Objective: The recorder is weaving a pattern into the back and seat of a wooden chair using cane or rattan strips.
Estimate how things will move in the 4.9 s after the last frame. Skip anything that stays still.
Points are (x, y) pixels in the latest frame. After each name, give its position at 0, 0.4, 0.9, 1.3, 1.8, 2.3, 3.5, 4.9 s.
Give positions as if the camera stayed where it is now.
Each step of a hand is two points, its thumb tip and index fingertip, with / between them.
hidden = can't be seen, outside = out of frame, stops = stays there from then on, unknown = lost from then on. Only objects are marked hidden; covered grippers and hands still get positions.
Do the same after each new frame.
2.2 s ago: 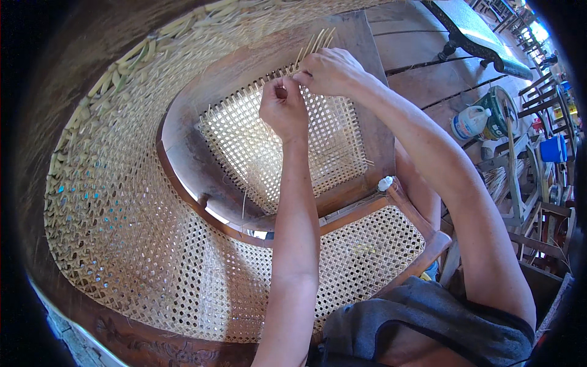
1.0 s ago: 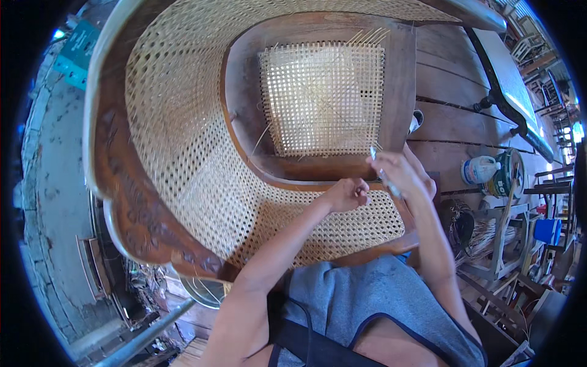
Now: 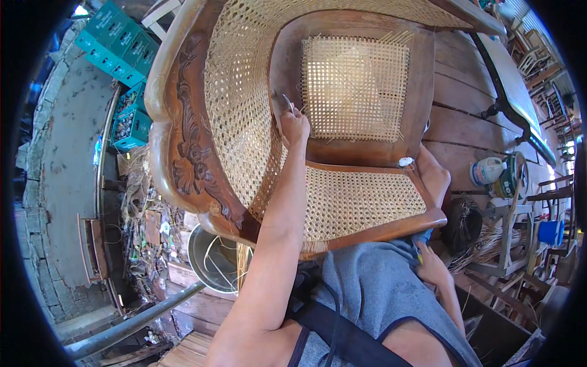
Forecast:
flat metal weaving tool: (290, 105) (279, 122) (289, 121) (340, 133) (302, 110) (295, 113) (297, 125) (316, 233)
yellow-handled cutters: (419, 256) (383, 168) (334, 141) (365, 181) (407, 243) hidden hidden hidden
bundle of cane strips: (242, 261) (242, 261) (242, 261) (242, 261) (242, 261) (242, 261) (242, 261) (215, 266)
left hand: (294, 107)/(293, 108) (295, 114)/(297, 115) (301, 115)/(306, 115) (342, 132)/(343, 137) (301, 110)/(299, 114) (302, 113)/(307, 116) (300, 117)/(301, 121) (211, 266)/(218, 266)
right hand: (422, 264)/(422, 243) (376, 167)/(374, 165) (316, 128)/(316, 125) (400, 230)/(407, 232) (411, 245)/(405, 238) (308, 108)/(305, 107) (303, 106)/(304, 106) (308, 255)/(305, 254)

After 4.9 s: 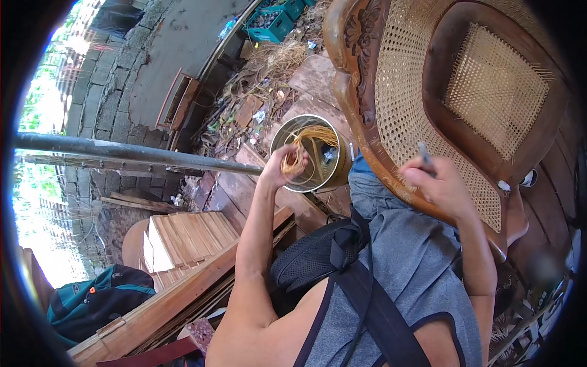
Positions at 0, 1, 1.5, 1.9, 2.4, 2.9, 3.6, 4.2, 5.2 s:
flat metal weaving tool: (426, 158) (410, 160) (402, 161) (426, 170) (572, 235) hidden hidden hidden hidden
bundle of cane strips: (297, 153) (310, 131) (304, 131) (292, 137) (356, 173) stops
long cane strip: hidden (384, 151) (343, 156) (342, 154) (551, 228) (556, 259) hidden hidden (574, 216)
left hand: (295, 148)/(302, 154) (296, 114)/(301, 113) (294, 113)/(296, 115) (279, 123)/(281, 125) (309, 92)/(309, 103) (575, 220)/(574, 219) (568, 245)/(568, 244) unknown

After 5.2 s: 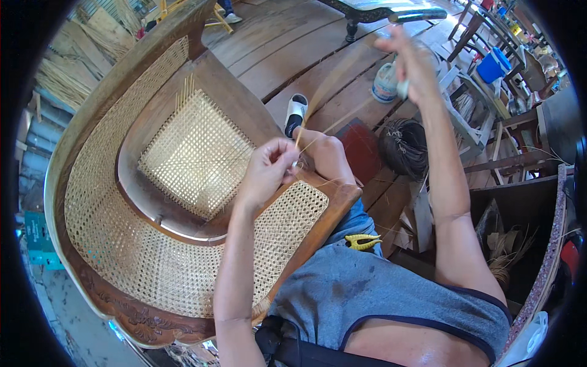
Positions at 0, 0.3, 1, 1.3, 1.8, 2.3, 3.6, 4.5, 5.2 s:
flat metal weaving tool: (403, 83) (340, 126) (321, 102) (298, 123) (394, 66) hidden hidden (293, 165) (328, 98)
small white wad: (289, 168) (289, 168) (289, 168) (289, 168) (289, 168) (289, 168) (289, 168) (296, 169) (312, 78)
long cane strip: (319, 96) (271, 133) (268, 169) (279, 160) (303, 131) (319, 83) (265, 127) (262, 171) (277, 136)
left hand: (297, 152)/(299, 155) (136, 167)/(131, 160) (104, 333)/(103, 324) (269, 175)/(270, 175) (173, 234)/(170, 238) (307, 132)/(304, 119) (222, 210)/(224, 207) (246, 200)/(248, 199) (254, 192)/(257, 191)
right hand: (391, 39)/(384, 45) (312, 148)/(307, 148) (309, 131)/(312, 132) (296, 147)/(293, 143) (386, 81)/(388, 79) (339, 120)/(339, 115) (335, 68)/(330, 53) (297, 171)/(298, 162) (307, 68)/(312, 77)

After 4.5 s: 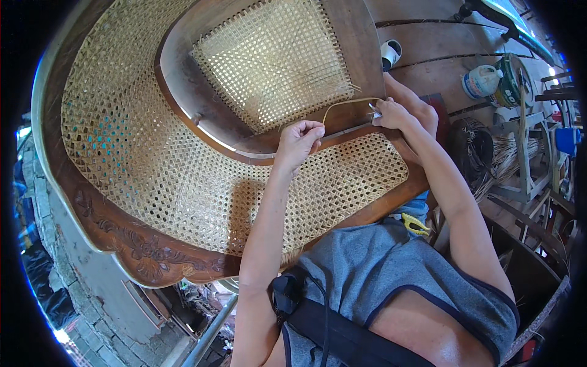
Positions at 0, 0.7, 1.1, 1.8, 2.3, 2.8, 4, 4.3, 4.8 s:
flat metal weaving tool: (374, 109) (465, 77) (470, 85) (421, 131) (406, 94) (428, 52) (378, 171) (373, 166) (474, 95)
small white wad: (376, 116) (462, 49) (466, 54) (403, 108) (396, 85) (419, 49) (352, 150) (363, 141) (480, 73)
long cane strip: (344, 102) (403, 82) (404, 82) (420, 87) (382, 109) (367, 129) (358, 127) (337, 161) (387, 112)
left hand: (322, 128)/(322, 127) (348, 129)/(349, 128) (351, 129)/(342, 116) (381, 111)/(382, 112) (375, 128)/(373, 134) (297, 234)/(298, 233) (343, 174)/(341, 176) (314, 195)/(313, 195) (255, 180)/(253, 178)
right hand: (376, 118)/(380, 108) (462, 36)/(459, 46) (471, 43)/(464, 50) (407, 104)/(394, 107) (387, 89)/(397, 88) (414, 45)/(421, 45) (353, 158)/(343, 163) (361, 124)/(354, 136) (483, 63)/(474, 66)

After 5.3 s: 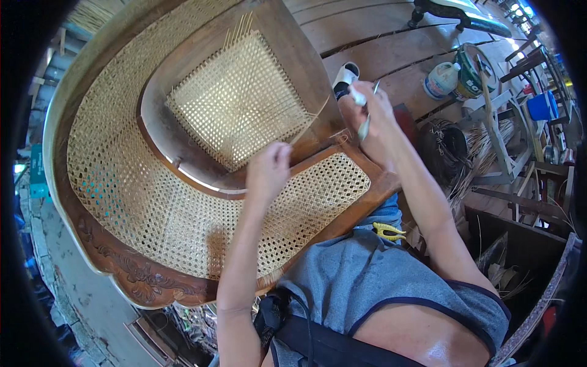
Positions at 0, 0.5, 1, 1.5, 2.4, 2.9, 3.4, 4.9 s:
flat metal weaving tool: (368, 116) (334, 116) (296, 118) hidden hidden (239, 139) hidden hidden
small white wad: (358, 95) (328, 139) hidden hidden hidden hidden (330, 136) (330, 136)
long cane strip: (310, 122) (284, 150) (262, 150) (243, 151) (213, 149) (213, 145) (214, 130) (216, 133)
left hand: (287, 149)/(286, 150) (258, 174)/(261, 173) (257, 162)/(258, 156) (247, 146)/(250, 146) (207, 151)/(208, 152) (213, 148)/(212, 147) (213, 136)/(215, 131) (210, 148)/(206, 146)
right hand: (345, 93)/(344, 101) (330, 141)/(327, 132) (277, 128)/(279, 131) (243, 139)/(248, 136) (225, 140)/(229, 138) (222, 140)/(225, 139) (215, 124)/(233, 119) (225, 114)/(240, 112)

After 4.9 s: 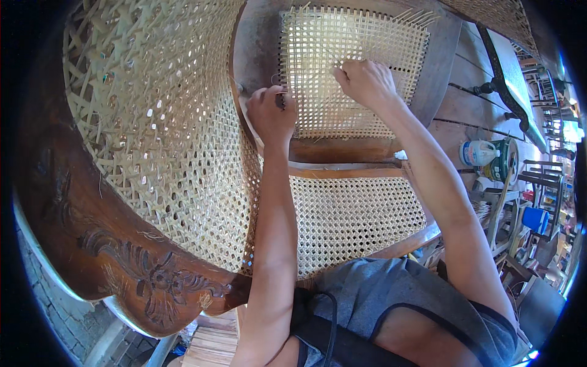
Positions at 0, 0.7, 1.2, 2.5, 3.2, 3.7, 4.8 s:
flat metal weaving tool: hidden hidden (392, 4) (315, 83) (309, 81) (304, 80) hidden
long cane strip: (307, 84) (281, 99) (325, 60) (292, 88) (284, 96) (292, 84) (292, 85)
left hand: (287, 95)/(282, 90) (273, 106)/(272, 106) (291, 96)/(286, 94) (284, 96)/(282, 92) (281, 97)/(278, 96) (287, 90)/(282, 88) (282, 93)/(278, 92)
right hand: (337, 73)/(350, 83) (311, 81)/(315, 79) (378, 9)/(377, 10) (329, 87)/(331, 88) (320, 84)/(318, 86) (314, 77)/(314, 76) (320, 85)/(316, 86)

